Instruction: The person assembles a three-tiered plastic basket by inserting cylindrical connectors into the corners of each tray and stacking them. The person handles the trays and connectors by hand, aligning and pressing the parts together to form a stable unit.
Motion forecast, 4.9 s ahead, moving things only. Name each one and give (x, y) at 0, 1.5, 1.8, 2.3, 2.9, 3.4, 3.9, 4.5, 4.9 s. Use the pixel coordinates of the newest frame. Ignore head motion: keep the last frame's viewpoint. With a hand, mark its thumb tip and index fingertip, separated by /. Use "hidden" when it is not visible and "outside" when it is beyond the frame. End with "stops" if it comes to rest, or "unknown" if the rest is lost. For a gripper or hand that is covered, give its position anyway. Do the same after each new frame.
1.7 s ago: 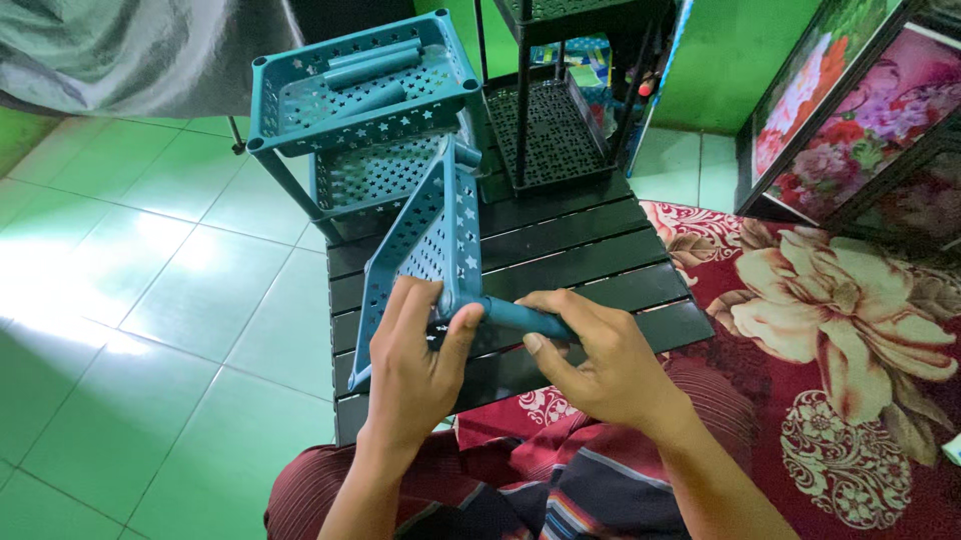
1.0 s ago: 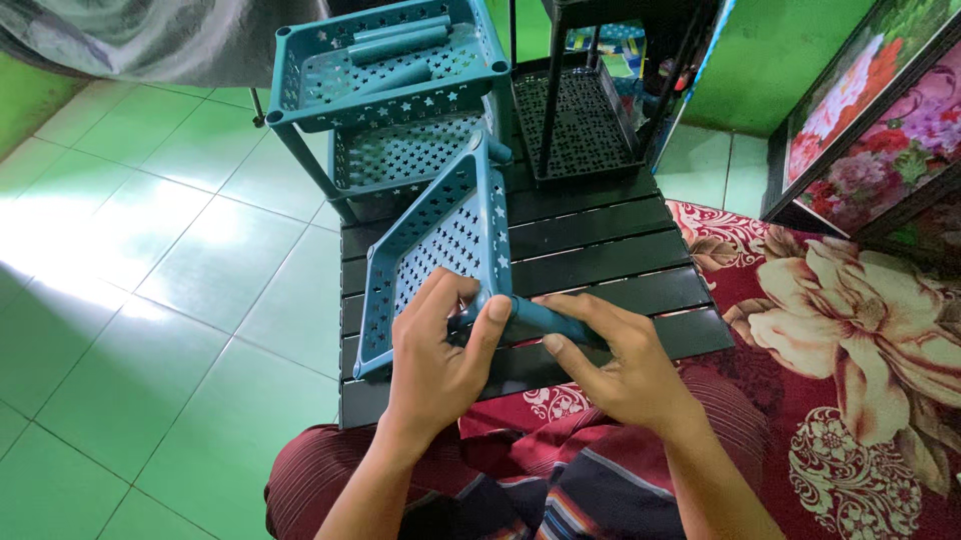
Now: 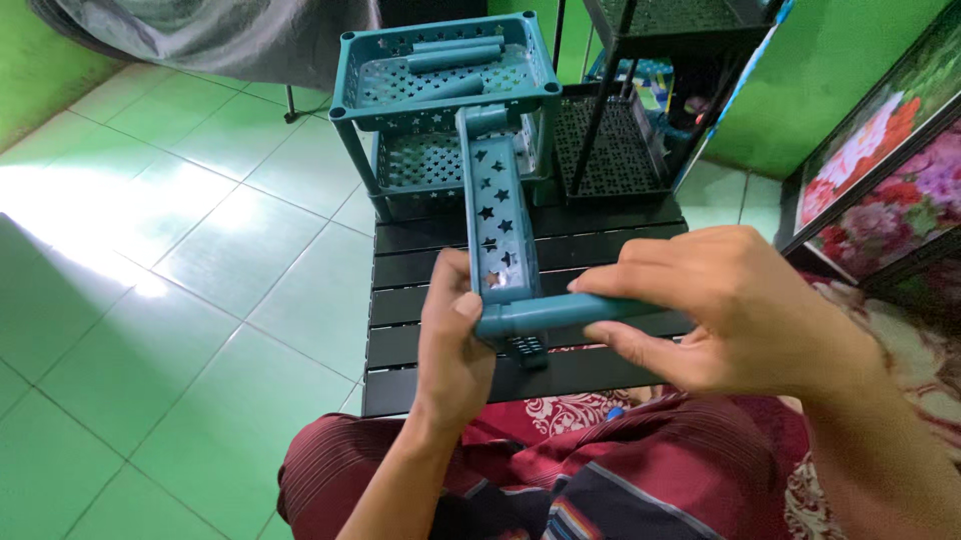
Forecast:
teal perforated plastic tray: (499, 225) (466, 192) (503, 199) (533, 201) (529, 206) (552, 217) (497, 270) (525, 289) (522, 288)
teal cylindrical connector: (578, 310) (551, 303) (558, 305) (567, 307) (572, 308) (580, 323) (484, 292) (427, 318) (430, 325)
left hand: (464, 294)/(488, 278) (491, 239)/(503, 240) (480, 212)/(503, 231) (506, 225)/(525, 245) (495, 200)/(526, 227) (513, 223)/(546, 237) (411, 258)/(453, 254) (427, 301)/(445, 304) (428, 300)/(427, 299)
right hand: (606, 344)/(588, 293) (596, 323)/(594, 263) (567, 321)/(621, 293) (573, 327)/(618, 311) (575, 321)/(639, 302) (583, 344)/(638, 311) (697, 205)/(678, 219) (616, 289)/(613, 288) (611, 283)/(619, 281)

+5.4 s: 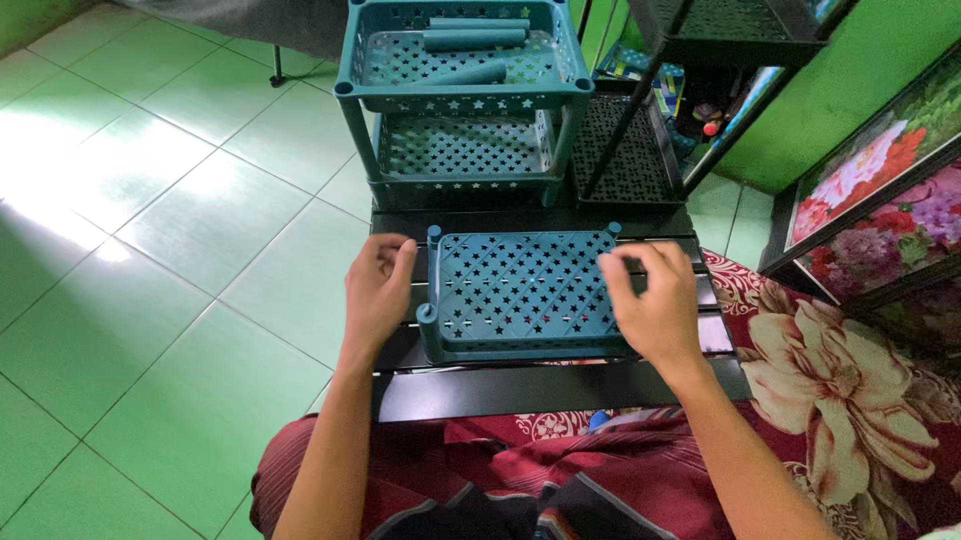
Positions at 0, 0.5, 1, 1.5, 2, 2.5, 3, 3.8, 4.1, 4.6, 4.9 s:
teal cylindrical connector: (470, 75) (470, 75) (467, 43) (624, 204) (712, 270) (705, 302) (674, 303) (668, 319) (658, 314) (650, 313) (650, 316)
left hand: (409, 244)/(406, 245) (425, 236)/(420, 238) (420, 236)/(419, 239) (347, 245)/(359, 249) (622, 344)/(636, 303) (628, 328)/(647, 302) (628, 332)/(637, 306) (633, 330)/(636, 304) (630, 334)/(634, 303) stops
right hand: (606, 263)/(617, 257) (508, 68)/(497, 58) (504, 65)/(498, 36) (626, 246)/(622, 215) (678, 292)/(681, 270) (668, 319)/(670, 305) (653, 329)/(652, 309) (673, 269)/(675, 302) (665, 279)/(685, 317) (658, 279)/(677, 318) (667, 274)/(674, 312)

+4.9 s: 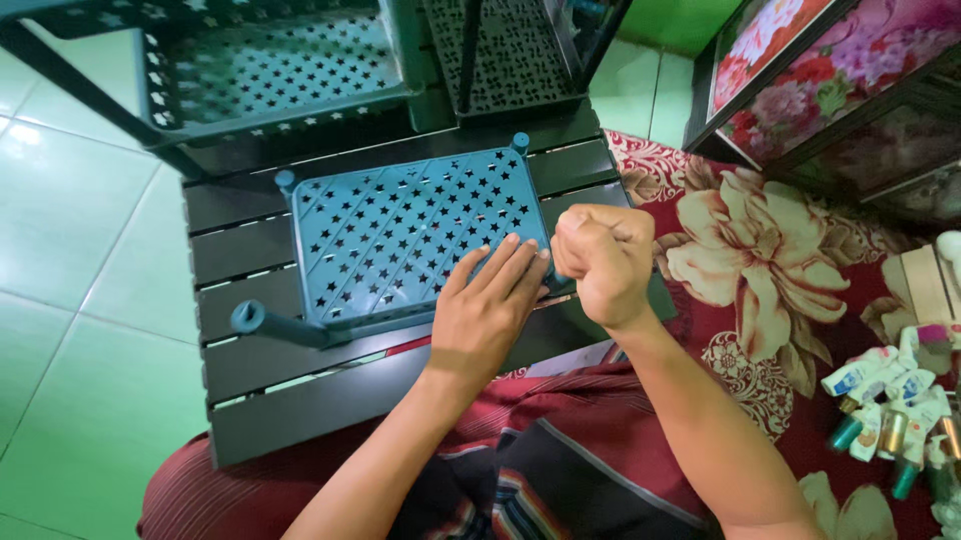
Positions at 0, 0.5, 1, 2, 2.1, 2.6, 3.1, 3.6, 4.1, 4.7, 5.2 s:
teal perforated plastic tray: (416, 243) (416, 243) (416, 243) (416, 243) (416, 243) (416, 243) (416, 243) (416, 243) (442, 256) (434, 264) (304, 305)
teal cylindrical connector: (281, 326) (281, 326) (281, 326) (281, 326) (281, 326) (281, 326) (281, 326) (281, 326) (281, 326) (313, 397) outside
teal cylindrical connector: (559, 276) (587, 253) (592, 256) (594, 255) (577, 283) (579, 296) (579, 296) (579, 296) (579, 296) (620, 271) (514, 281)
teal cylindrical connector: outside outside outside outside outside outside outside outside (259, 3) (529, 249) (468, 273)
left hand: (540, 292)/(543, 253) (520, 298)/(530, 267) (523, 295)/(539, 259) (527, 302)/(543, 263) (533, 306)/(537, 246) (149, 155)/(111, 90) (152, 54)/(132, 19) (179, 119)/(170, 101) (323, 200)/(291, 174) (327, 232)/(289, 212) (206, 272)/(163, 264)
right hand: (573, 218)/(589, 263) (543, 253)/(566, 277) (554, 227)/(567, 274) (562, 222)/(572, 265) (585, 226)/(564, 244) (346, 19)/(366, 18) outside outside (347, 28)/outside (579, 295)/(567, 260) (502, 311)/(486, 285)

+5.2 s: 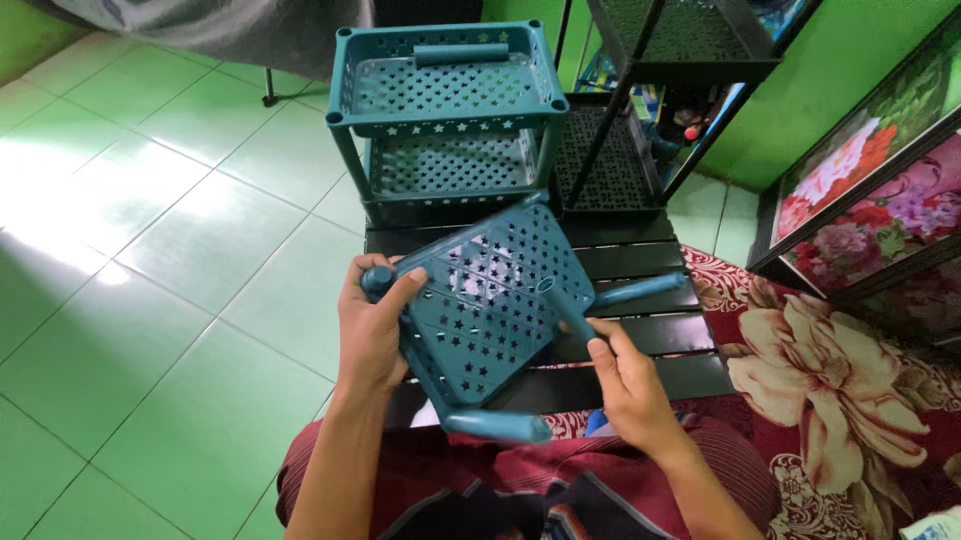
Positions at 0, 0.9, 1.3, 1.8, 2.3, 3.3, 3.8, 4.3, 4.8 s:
teal perforated plastic tray: (480, 303) (496, 299) (528, 283) (555, 280) (581, 269) (581, 262) (596, 265) (593, 260) (612, 263)
teal cylindrical connector: (502, 426) (614, 512) (638, 485) (635, 476) (638, 471) (630, 430) (649, 424) (643, 403) (653, 409)
teal cylindrical connector: (640, 288) (542, 295) (573, 278) (603, 277) (622, 277) (632, 256) (646, 248) (662, 239) (683, 251)
teal cylindrical connector: (571, 312) (642, 340) (660, 360) (629, 379) (652, 374) (632, 359) (631, 372) stops
left hand: (417, 276)/(391, 268) (490, 306)/(525, 318) (540, 324)/(562, 303) (553, 340)/(604, 308) (584, 330)/(624, 289) (565, 319)/(575, 268) (589, 327)/(605, 306) (576, 320)/(583, 289) (588, 325)/(602, 313)
right hand: (593, 344)/(580, 325) (647, 365)/(640, 317) (655, 381)/(647, 335) (637, 405)/(636, 356) (644, 390)/(634, 359) (639, 373)/(635, 355) (619, 393)/(656, 374) (634, 386)/(670, 356) (629, 392)/(660, 373)

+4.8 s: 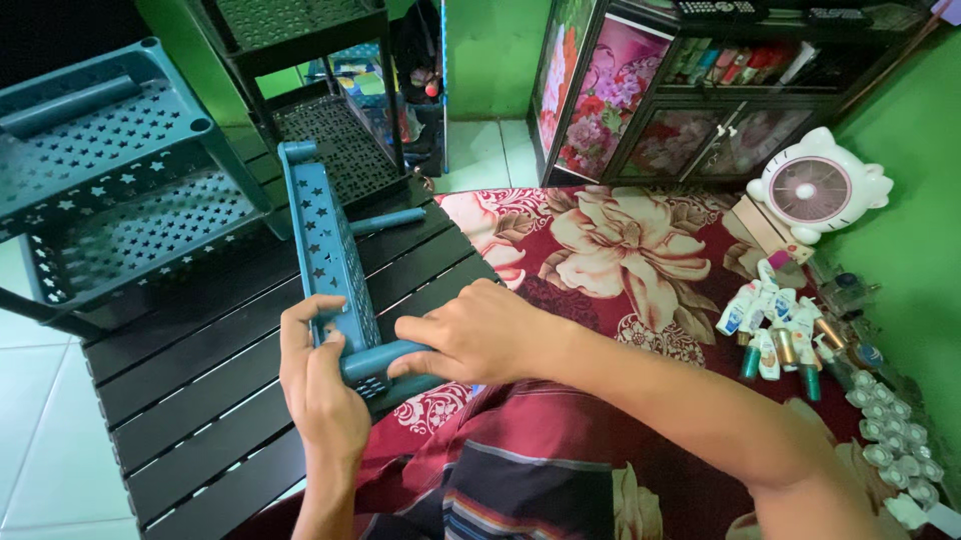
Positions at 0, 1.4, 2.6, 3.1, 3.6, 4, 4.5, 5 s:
teal perforated plastic tray: (330, 264) (236, 355) (225, 374) (203, 361) (203, 361) (203, 361) (203, 361) (252, 364)
teal cylindrical connector: (408, 388) (281, 493) (225, 492) (213, 483) (213, 483) (213, 483) (191, 489) (170, 494)
teal cylindrical connector: (387, 222) (397, 272) (391, 294) (383, 286) (383, 286) (383, 286) (383, 286) (384, 298)
teal cylindrical connector: (393, 355) (125, 407) (107, 379) (89, 371) (89, 371) (89, 371) (89, 371) (80, 367)
teal cylindrical connector: (69, 106) (69, 106) (69, 106) (68, 112) (34, 98) (319, 195) (427, 205) (440, 225)
left hand: (330, 338)/(344, 317) (144, 368)/(155, 371) (77, 365)/(119, 356) (88, 369)/(127, 364) (65, 378)/(92, 382) (137, 391)/(161, 404) (329, 311)/(317, 301) (356, 317)/(305, 284)
right hand: (399, 378)/(425, 343) (387, 167)/(381, 205) (225, 173)/(239, 183) (107, 115)/(92, 92) (79, 112)/(72, 87) (341, 199)/(340, 184) (433, 214)/(431, 188) (459, 203)/(473, 218)

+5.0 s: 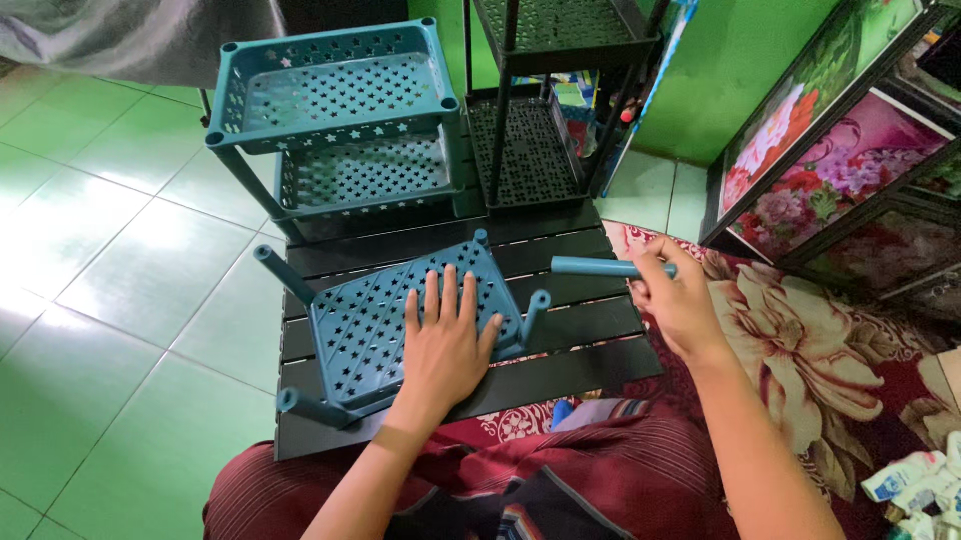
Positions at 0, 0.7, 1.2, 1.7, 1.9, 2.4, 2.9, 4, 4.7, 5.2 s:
teal cylindrical connector: (312, 408) (299, 428) (294, 420) stops
teal cylindrical connector: (533, 316) (537, 361) (526, 353) stops
teal cylindrical connector: (608, 268) (536, 238) (498, 234) (491, 240) (487, 242) (482, 256) (488, 241) (487, 247) (489, 241) (482, 245)
right hand: (637, 255)/(644, 274) (538, 225)/(545, 228) (490, 225)/(502, 222) (479, 240)/(483, 230) (488, 186)/(472, 222) (484, 208)/(487, 245) (498, 182)/(478, 216) (486, 255)/(476, 233) (499, 252)/(475, 227) (475, 257)/(479, 242)

